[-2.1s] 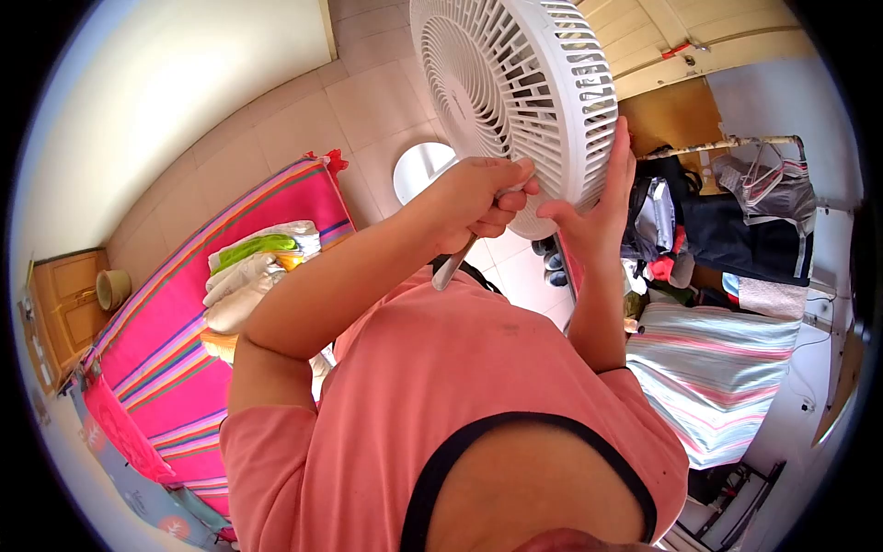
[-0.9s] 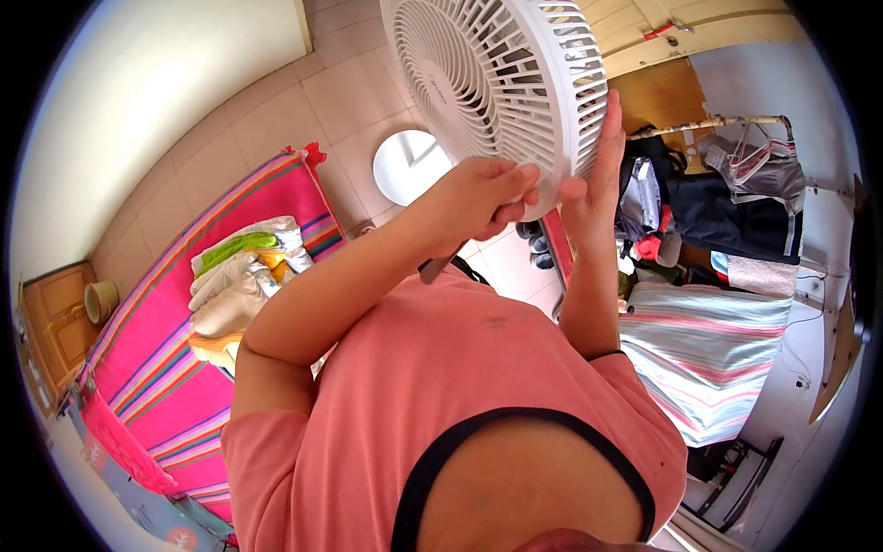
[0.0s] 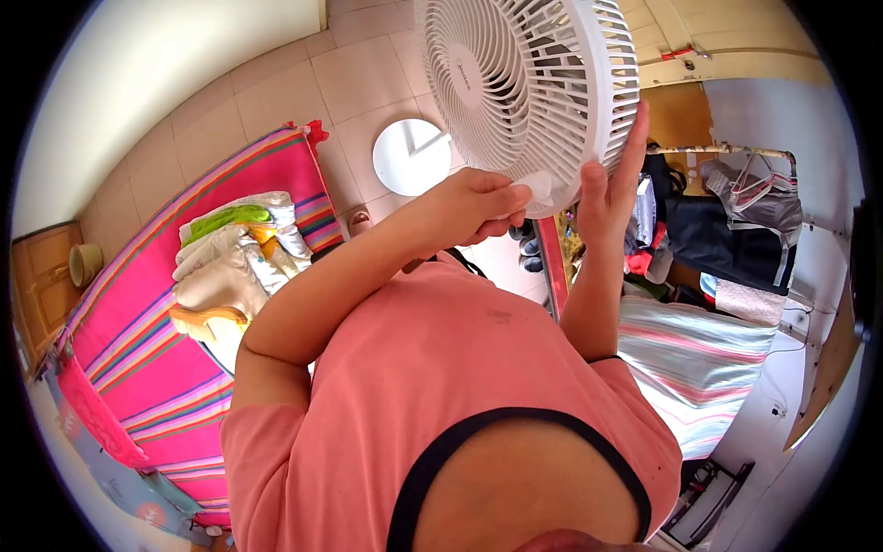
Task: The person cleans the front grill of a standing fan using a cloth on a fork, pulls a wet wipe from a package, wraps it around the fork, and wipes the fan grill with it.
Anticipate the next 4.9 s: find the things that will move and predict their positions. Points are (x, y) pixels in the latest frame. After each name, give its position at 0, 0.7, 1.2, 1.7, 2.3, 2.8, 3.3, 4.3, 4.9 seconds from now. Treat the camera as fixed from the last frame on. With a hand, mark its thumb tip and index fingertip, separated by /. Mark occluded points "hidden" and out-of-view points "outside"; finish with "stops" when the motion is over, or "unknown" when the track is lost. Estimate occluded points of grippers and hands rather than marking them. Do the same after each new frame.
metal fork wrapped in a white wipe: (502, 206) (463, 194) (491, 199) (492, 207) (497, 217) (500, 210) (477, 208) (486, 192) (498, 206)
left hand: (530, 188)/(514, 224) (478, 182)/(464, 212) (538, 175)/(521, 206) (525, 183)/(509, 223) (522, 203)/(503, 237) (533, 191)/(515, 223) (496, 208)/(474, 233) (524, 175)/(507, 205) (524, 187)/(524, 215)

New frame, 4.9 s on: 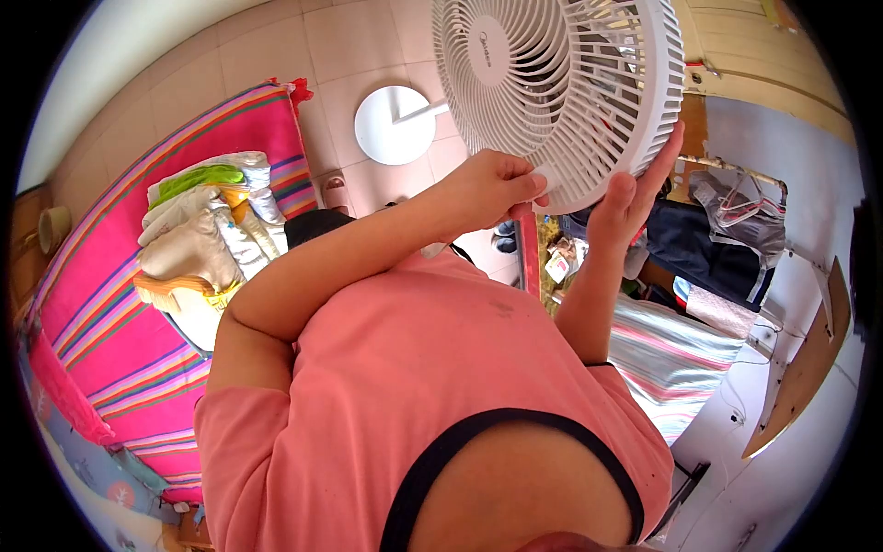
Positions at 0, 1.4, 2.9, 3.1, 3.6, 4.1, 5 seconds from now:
metal fork wrapped in a white wipe: (510, 196) (504, 218) (492, 201) (496, 215) (483, 199) (491, 196) (492, 200)
left hand: (543, 180)/(537, 208) (522, 217)/(509, 240) (509, 199)/(494, 219) (513, 214)/(498, 233) (499, 195)/(484, 217) (507, 195)/(490, 213) (509, 192)/(499, 207)

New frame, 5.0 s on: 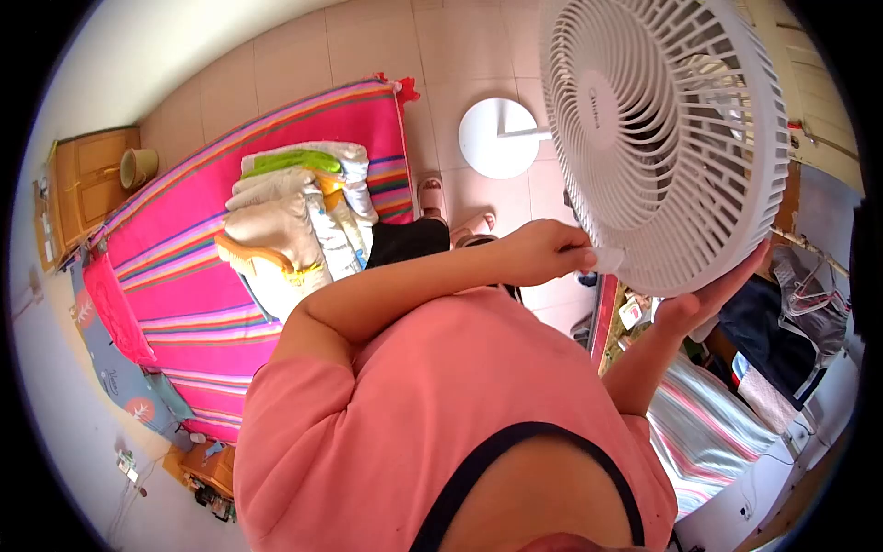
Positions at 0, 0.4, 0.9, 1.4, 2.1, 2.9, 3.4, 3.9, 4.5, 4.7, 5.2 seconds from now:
metal fork wrapped in a white wipe: (574, 261) (583, 252) (550, 245) (570, 238) (564, 260) (581, 232) (547, 256) (570, 273) (575, 260) (573, 268) (548, 254)
left hand: (591, 257)/(579, 268) (597, 255)/(580, 267) (563, 249)/(552, 255) (582, 238)/(571, 244) (576, 268)/(565, 264) (612, 250)/(599, 243) (560, 261)/(549, 258) (591, 287)/(577, 279) (596, 273)/(584, 266) (600, 285)/(589, 278) (559, 261)/(545, 260)
right hand: (696, 309)/(764, 240) (639, 327)/(743, 270) (597, 248)/(666, 257) (600, 246)/(666, 253) (600, 246)/(662, 249) (595, 256)/(659, 258) (598, 248)/(657, 252) (595, 249)/(658, 253) (595, 241)/(658, 251) (592, 250)/(655, 257) (594, 245)/(666, 256)

